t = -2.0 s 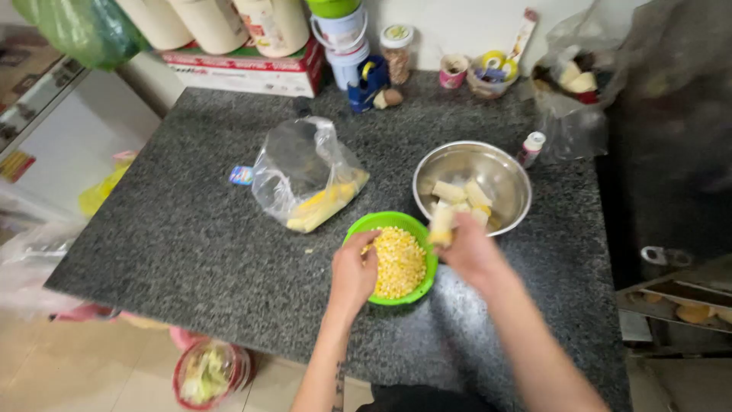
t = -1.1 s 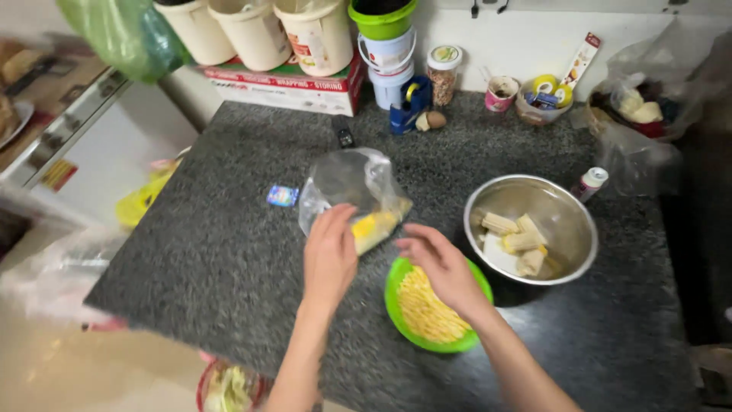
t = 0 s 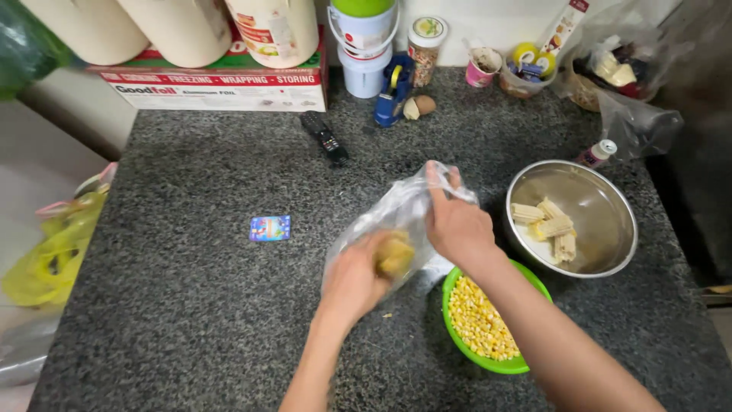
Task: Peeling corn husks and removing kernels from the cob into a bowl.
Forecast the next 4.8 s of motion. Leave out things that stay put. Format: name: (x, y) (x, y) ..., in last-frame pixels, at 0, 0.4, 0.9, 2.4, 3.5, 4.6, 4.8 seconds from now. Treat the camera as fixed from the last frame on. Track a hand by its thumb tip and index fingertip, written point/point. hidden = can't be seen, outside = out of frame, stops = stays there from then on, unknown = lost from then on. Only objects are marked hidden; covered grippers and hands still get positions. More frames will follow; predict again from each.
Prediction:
yellow ear of corn: (392, 255) (292, 241) (229, 305) (357, 268) (374, 213) (236, 393) (245, 393)
clear plastic bag: (400, 223) (418, 226) (448, 206) (475, 206) (475, 206) hidden hidden
pale corn husk: hidden hidden hidden (321, 273) (374, 277) outside outside
left hand: (385, 282)/(391, 236) (350, 244)/(302, 204) (252, 300)/(234, 303) (283, 261)/(298, 264) (401, 277)/(370, 293) outside outside
right hand: (432, 215)/(431, 168) (440, 203)/(453, 164) (490, 213)/(488, 197) (349, 287)/(351, 246) (377, 170)/(374, 177) (212, 378)/(231, 352) (227, 374)/(243, 365)

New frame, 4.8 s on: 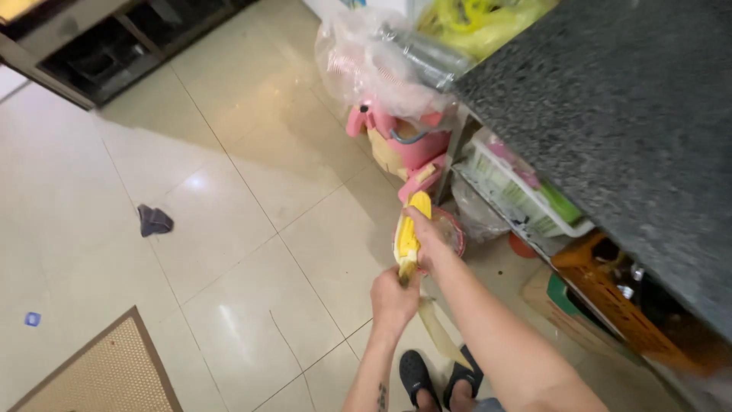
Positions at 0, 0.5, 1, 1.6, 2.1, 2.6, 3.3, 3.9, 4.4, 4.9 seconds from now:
yellow ear of corn: (412, 231) (438, 257) (426, 268) (421, 278) (410, 266) (414, 268) (403, 281) (395, 279) (389, 277) (362, 280)
pale corn husk: (419, 295) (358, 260) (342, 243) (357, 265) (312, 292) stops
left hand: (418, 275)/(410, 279) (370, 265)/(362, 260) (365, 280)/(370, 247) (381, 289)/(375, 280) (353, 270)/(357, 276) (351, 276)/(367, 290) (361, 281)/(370, 312) (381, 291)/(374, 297) (379, 319)/(366, 298) (341, 262)/(352, 255)
right hand: (405, 209)/(409, 220) (425, 237)/(446, 240) (417, 246)/(437, 249) (415, 262)/(423, 259) (414, 251)/(415, 252) (430, 261)/(423, 259) (421, 261)/(413, 264) (405, 254)/(396, 263) (390, 255)/(382, 260) (361, 294)/(368, 265)

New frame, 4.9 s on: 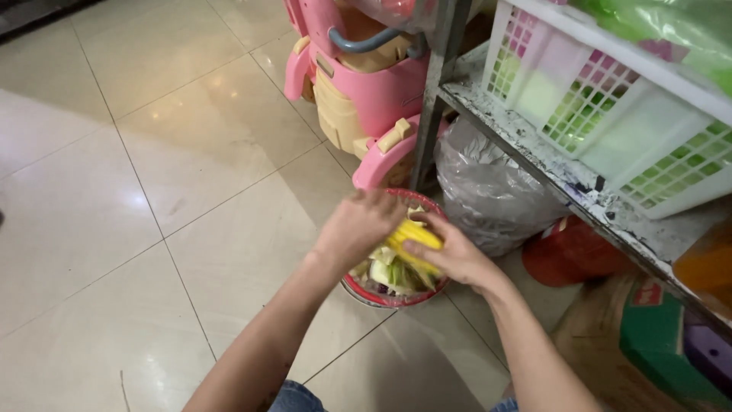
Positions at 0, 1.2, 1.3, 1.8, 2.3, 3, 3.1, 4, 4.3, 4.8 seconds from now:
yellow ear of corn: (406, 235) (347, 200) (344, 209) (368, 219) (368, 224) (358, 224) (357, 220) (364, 238) (361, 235) (360, 241)
left hand: (382, 211)/(397, 204) (340, 222)/(326, 203) (330, 230)/(319, 208) (340, 214)/(341, 204) (353, 233)/(346, 211) (339, 239)/(334, 214) (339, 236)/(334, 211) (365, 268)/(348, 247) (349, 256)/(336, 236) (363, 267)/(341, 253)
right hand: (405, 251)/(409, 219) (413, 218)/(415, 221) (414, 226)/(417, 227) (414, 211)/(406, 221) (418, 231)/(409, 210) (411, 233)/(413, 246) (414, 227)/(410, 242) (409, 223)/(411, 212) (416, 227)/(414, 225) (408, 251)/(415, 237)

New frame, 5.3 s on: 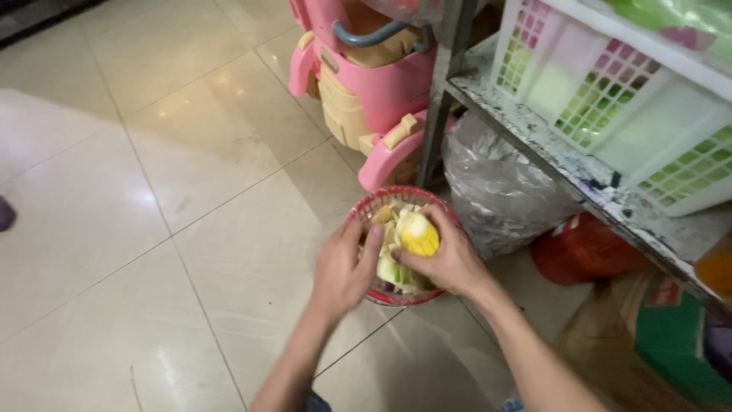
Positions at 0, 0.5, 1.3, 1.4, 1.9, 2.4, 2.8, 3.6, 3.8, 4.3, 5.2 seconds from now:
yellow ear of corn: (419, 236) (409, 259) (428, 236) (428, 237) (430, 248) (445, 278) (442, 278) (422, 209) (459, 204) outside hidden
left hand: (380, 227)/(375, 240) (405, 229)/(383, 276) (399, 231)/(412, 243) (391, 216)/(409, 224) (406, 212)/(405, 211) (431, 236)/(422, 230) (417, 227)/(413, 233) (395, 221)/(388, 183) (419, 237)/(411, 184) outside outside
right hand: (394, 258)/(413, 220) (382, 279)/(396, 249) (395, 245)/(414, 218) (403, 252)/(412, 221) (405, 247)/(421, 217) (445, 197)/(416, 248) (436, 209)/(415, 247) (451, 183)/(465, 191) (473, 240)/(492, 163) outside unknown

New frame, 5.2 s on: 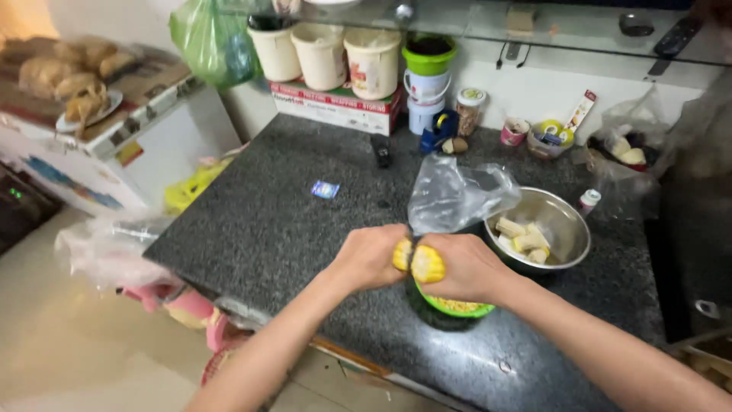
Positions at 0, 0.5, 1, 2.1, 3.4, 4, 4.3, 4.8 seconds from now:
yellow ear of corn: (428, 264) (477, 222) (460, 223) (460, 221) (452, 225) (451, 225) (450, 224) (448, 207)
tapered half of corn ear: (401, 254) (351, 207) (334, 199) stops
green bowl of corn kernels: (456, 301) (456, 301) (456, 301) (456, 301) (456, 301) (456, 301) (456, 301) (422, 223)
left hand: (405, 273)/(400, 247) (353, 227)/(345, 205) (354, 214)/(347, 192) (451, 215)/(451, 213) (438, 226)/(438, 221) (441, 228)/(436, 228) (432, 217)/(435, 217) (398, 227)/(398, 224)
right hand: (427, 289)/(424, 257) (463, 220)/(473, 212) (440, 237)/(458, 211) (453, 244)/(451, 210) (448, 245)/(443, 213) (444, 247)/(446, 216) (437, 240)/(442, 215) (432, 220)/(443, 194)

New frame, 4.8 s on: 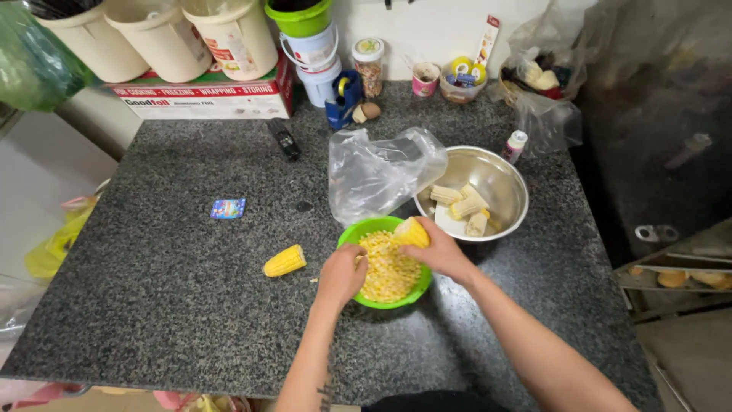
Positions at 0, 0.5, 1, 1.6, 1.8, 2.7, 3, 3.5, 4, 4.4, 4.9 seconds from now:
yellow ear of corn: (413, 235) (394, 255) (398, 247) (397, 244) (398, 245) (392, 243) (395, 242) (397, 242) (402, 245) (403, 236) (403, 243)
left hand: (365, 261)/(365, 256) (384, 259)/(381, 261) (375, 260)/(374, 254) (374, 251)/(376, 245) (374, 251)/(373, 245) (383, 244)/(378, 240) (378, 241)/(379, 237) (391, 247)/(386, 239) (385, 248)/(391, 245) (373, 248)/(374, 243) (386, 248)/(395, 245)
right hand: (397, 252)/(407, 220) (393, 278)/(387, 241) (399, 267)/(398, 229) (394, 265)/(396, 230) (402, 265)/(398, 228) (397, 263)/(386, 227) (396, 262)/(388, 225) (397, 264)/(391, 228) (403, 268)/(393, 232) (397, 259)/(400, 225) (406, 265)/(396, 230)

